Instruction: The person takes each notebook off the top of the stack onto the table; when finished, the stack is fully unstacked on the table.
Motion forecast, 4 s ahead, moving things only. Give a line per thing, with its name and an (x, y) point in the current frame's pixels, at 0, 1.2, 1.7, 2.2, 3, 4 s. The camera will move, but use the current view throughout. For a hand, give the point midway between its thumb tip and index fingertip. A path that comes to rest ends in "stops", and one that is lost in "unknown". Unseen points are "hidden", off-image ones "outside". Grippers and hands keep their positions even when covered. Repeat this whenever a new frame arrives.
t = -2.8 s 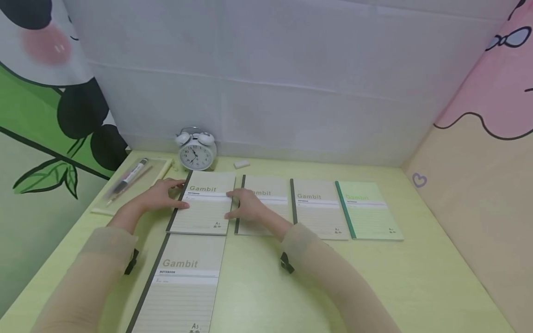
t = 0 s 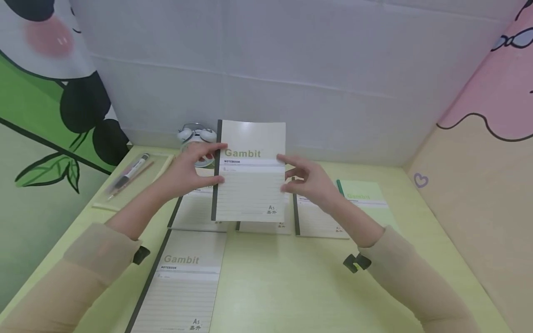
beige Gambit notebook: (250, 170) (263, 261) (260, 282) stops
left hand: (219, 164) (234, 242) (232, 265) (231, 268) (212, 207) (181, 187)
right hand: (271, 173) (281, 251) (278, 272) (275, 271) (275, 211) (234, 196)

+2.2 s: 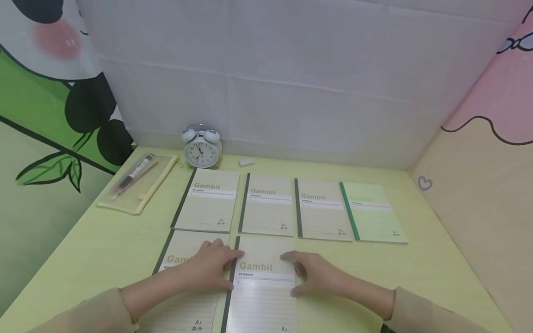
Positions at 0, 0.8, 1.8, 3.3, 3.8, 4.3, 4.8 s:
left hand: (233, 269) (215, 208) (184, 188) (184, 194) (185, 195) (192, 187) (188, 190)
right hand: (278, 273) (278, 213) (237, 197) (224, 205) (224, 201) (226, 194) (220, 198)

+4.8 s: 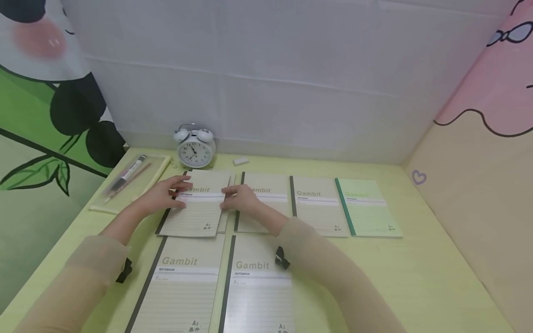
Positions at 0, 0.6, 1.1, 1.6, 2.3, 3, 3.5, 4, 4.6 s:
beige Gambit notebook: (196, 203) (196, 203) (207, 196) (228, 186) (261, 176) (304, 204) (325, 241) (330, 276) (330, 287)
left hand: (182, 190) (177, 194) (185, 185) (201, 176) (230, 165) (269, 192) (289, 225) (298, 256) (299, 268)
right hand: (214, 198) (215, 200) (226, 191) (245, 179) (277, 170) (316, 190) (334, 222) (340, 249) (340, 263)

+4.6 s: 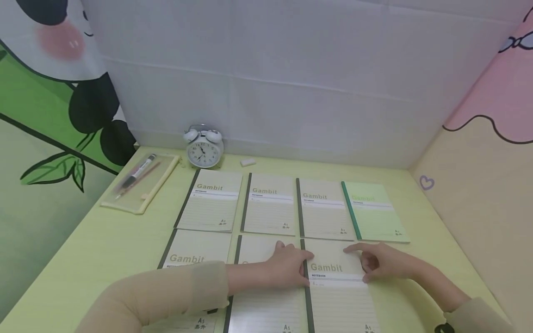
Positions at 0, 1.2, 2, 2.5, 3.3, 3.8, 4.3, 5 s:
beige Gambit notebook: (211, 199) (211, 199) (211, 199) (211, 199) (212, 201) (213, 200) (216, 195) (230, 180)
left hand: (305, 268) (263, 216) (206, 186) (190, 189) (188, 194) (189, 192) (189, 184) (198, 173)
right hand: (345, 264) (307, 213) (256, 184) (232, 192) (226, 199) (226, 198) (229, 189) (244, 178)

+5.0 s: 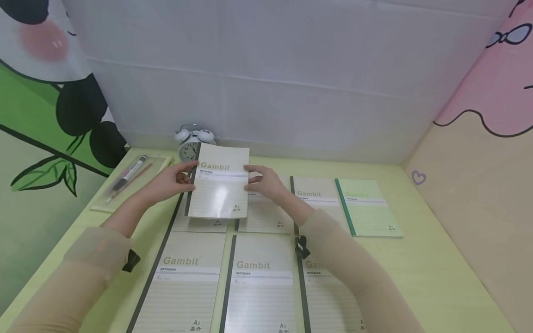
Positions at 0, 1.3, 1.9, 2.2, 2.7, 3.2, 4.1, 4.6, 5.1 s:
beige Gambit notebook: (219, 180) (282, 162) (322, 169) (341, 184) (368, 207) (377, 231) (393, 256) (394, 261) (396, 260)
left hand: (190, 174) (248, 155) (285, 163) (302, 173) (326, 192) (338, 216) (344, 242) stops
right hand: (237, 177) (296, 152) (337, 150) (355, 161) (377, 180) (382, 202) (389, 228) (391, 232) (393, 234)

